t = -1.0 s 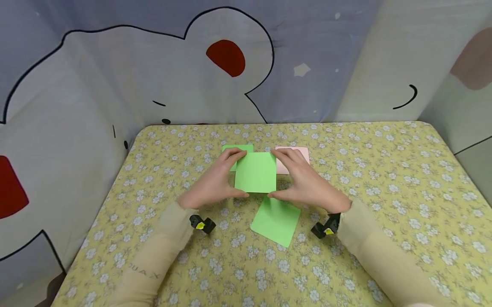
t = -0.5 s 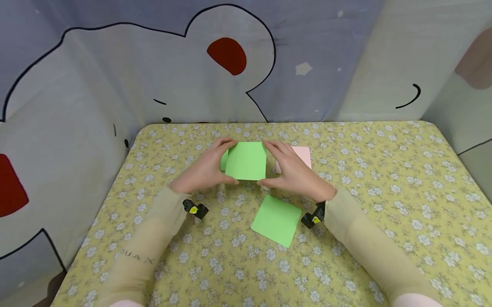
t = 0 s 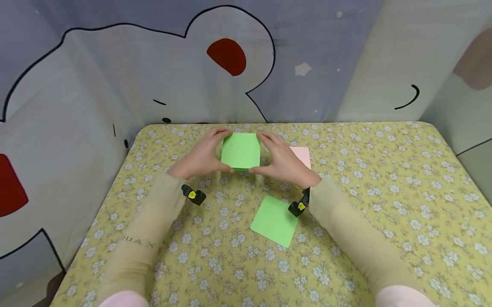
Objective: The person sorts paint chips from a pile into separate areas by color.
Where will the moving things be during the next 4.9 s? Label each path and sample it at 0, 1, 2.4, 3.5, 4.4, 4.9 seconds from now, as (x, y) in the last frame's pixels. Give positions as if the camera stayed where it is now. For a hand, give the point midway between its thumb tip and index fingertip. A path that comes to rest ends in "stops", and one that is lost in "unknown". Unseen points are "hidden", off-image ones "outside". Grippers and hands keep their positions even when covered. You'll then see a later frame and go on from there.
left hand: (230, 150) (229, 156) (240, 155) (251, 170) (259, 183) (265, 194)
right hand: (251, 151) (245, 155) (257, 150) (271, 158) (284, 174) (287, 185)

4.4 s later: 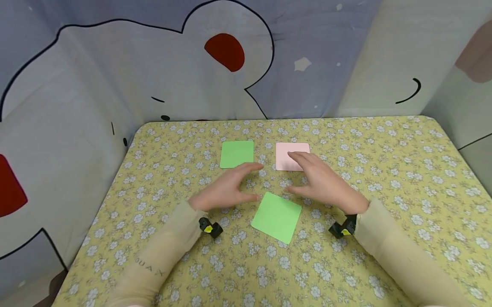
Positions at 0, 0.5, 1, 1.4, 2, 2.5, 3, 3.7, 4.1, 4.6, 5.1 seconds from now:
green square paint chip: (277, 217) (277, 217) (277, 217) (277, 217) (276, 215) (275, 214) (275, 204) (273, 186) (265, 175) (250, 157) (237, 141)
left hand: (259, 180) (265, 192) (268, 205) (269, 208) (269, 209) (268, 209) (267, 203) (265, 187) (254, 175) (239, 158) (226, 141)
right hand: (284, 171) (287, 182) (288, 197) (286, 207) (282, 212) (279, 215) (281, 204) (276, 186) (273, 175) (261, 157) (246, 140)

